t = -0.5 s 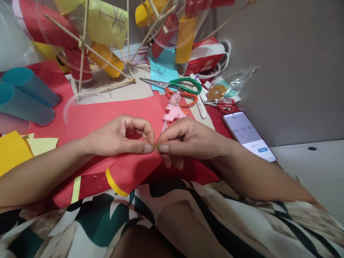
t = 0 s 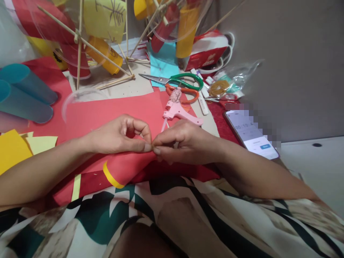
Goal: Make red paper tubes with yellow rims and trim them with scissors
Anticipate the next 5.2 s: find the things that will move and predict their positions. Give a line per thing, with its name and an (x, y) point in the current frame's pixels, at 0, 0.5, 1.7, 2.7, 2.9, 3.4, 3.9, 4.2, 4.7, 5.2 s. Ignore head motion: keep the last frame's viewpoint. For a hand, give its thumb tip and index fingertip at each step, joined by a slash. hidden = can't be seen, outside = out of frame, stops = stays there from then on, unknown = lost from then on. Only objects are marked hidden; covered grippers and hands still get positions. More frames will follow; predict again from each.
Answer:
red paper tube with yellow rim: (129, 162) (132, 158) (133, 162) (137, 159) (137, 158) (137, 151) (138, 150) (139, 153) (139, 159) (138, 159)
left hand: (152, 153)/(147, 150) (152, 141)/(147, 140) (156, 151)/(147, 144) (155, 138)/(146, 137) (156, 136)/(145, 136) (150, 128)/(141, 128) (149, 126)/(144, 126) (152, 129)/(145, 131) (156, 141)/(149, 140) (153, 140)/(147, 139)
right hand: (155, 150)/(164, 161) (157, 136)/(160, 147) (157, 138)/(165, 148) (158, 130)/(161, 140) (161, 128)/(162, 137) (171, 107)/(172, 106) (156, 117)/(157, 121) (152, 128)/(154, 130) (155, 135)/(161, 144) (152, 135)/(159, 143)

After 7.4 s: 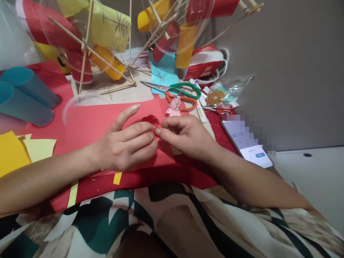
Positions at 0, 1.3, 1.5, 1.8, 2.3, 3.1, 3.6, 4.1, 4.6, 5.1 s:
red paper tube with yellow rim: (146, 126) (142, 149) (144, 151) (141, 155) (141, 153) (143, 159) (141, 158) (138, 168) (131, 173) (141, 151)
left hand: (153, 147)/(156, 150) (151, 121)/(150, 134) (155, 125)/(155, 138) (158, 130)/(154, 143) (155, 129)/(149, 137) (157, 132)/(156, 143) (147, 132)/(150, 135) (141, 143)/(147, 149) (150, 155)/(149, 154) (150, 132)/(149, 138)
right hand: (155, 133)/(172, 140) (152, 132)/(162, 135) (154, 133)/(158, 136) (154, 135)/(159, 142) (155, 137)/(158, 139) (155, 136)/(160, 144) (150, 138)/(157, 143) (149, 143)/(153, 149) (159, 130)/(169, 140) (152, 136)/(156, 142)

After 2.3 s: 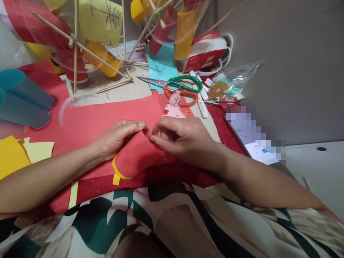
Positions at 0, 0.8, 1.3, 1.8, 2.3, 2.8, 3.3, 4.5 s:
red paper tube with yellow rim: (138, 154) (140, 160) (138, 159) (136, 169) (128, 175) (137, 152) (152, 144) (158, 147)
left hand: (151, 128)/(145, 137) (154, 132)/(153, 143) (143, 132)/(147, 135) (138, 143)/(144, 150) (147, 155)/(146, 155) (146, 132)/(145, 138) (152, 124)/(154, 129) (157, 127)/(154, 132)
right hand: (152, 136)/(156, 139) (152, 135)/(158, 143) (147, 138)/(155, 142) (145, 143)/(150, 149) (155, 129)/(166, 140) (148, 136)/(152, 142) (169, 130)/(171, 143) (167, 128)/(164, 135)

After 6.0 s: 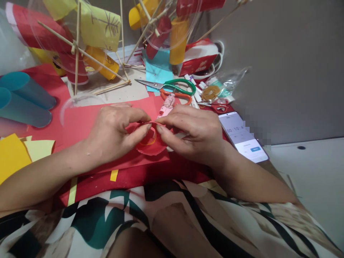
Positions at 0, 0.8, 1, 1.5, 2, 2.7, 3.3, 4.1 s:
red paper tube with yellow rim: (150, 140) (152, 142) (152, 142) (154, 131) (165, 97) (116, 82) (117, 94) (136, 99)
pink hot glue gun: (167, 107) (167, 107) (167, 107) (167, 107) (167, 107) (167, 113) (206, 98) (194, 87)
left hand: (150, 124)/(148, 126) (150, 127)/(149, 130) (149, 127)/(149, 134) (153, 106)/(150, 97) (131, 77)/(129, 76) (101, 71)/(98, 61) (111, 84)/(110, 77) (127, 91)/(125, 84)
right hand: (159, 127)/(155, 130) (161, 126)/(158, 132) (160, 128)/(156, 131) (168, 111)/(166, 117) (197, 82)/(195, 85) (169, 122)/(174, 110) (214, 106)/(191, 109) (158, 102)/(159, 103)

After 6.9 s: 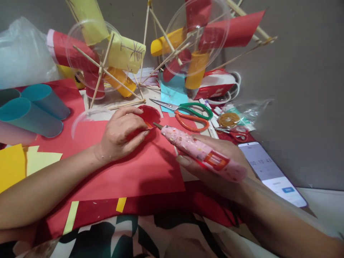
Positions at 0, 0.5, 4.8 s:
red paper tube with yellow rim: (147, 120) (148, 121) (152, 131)
pink hot glue gun: (199, 153) (200, 156) (214, 152)
left hand: (147, 132)/(148, 133) (148, 133)/(148, 133) (142, 114)/(147, 117)
right hand: (170, 156)/(187, 164) (174, 154)/(191, 165) (177, 152)/(172, 142)

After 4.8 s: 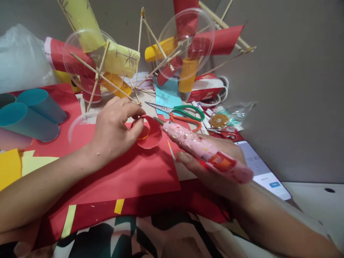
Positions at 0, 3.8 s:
right hand: (172, 152)/(167, 143) (175, 146)/(170, 134)

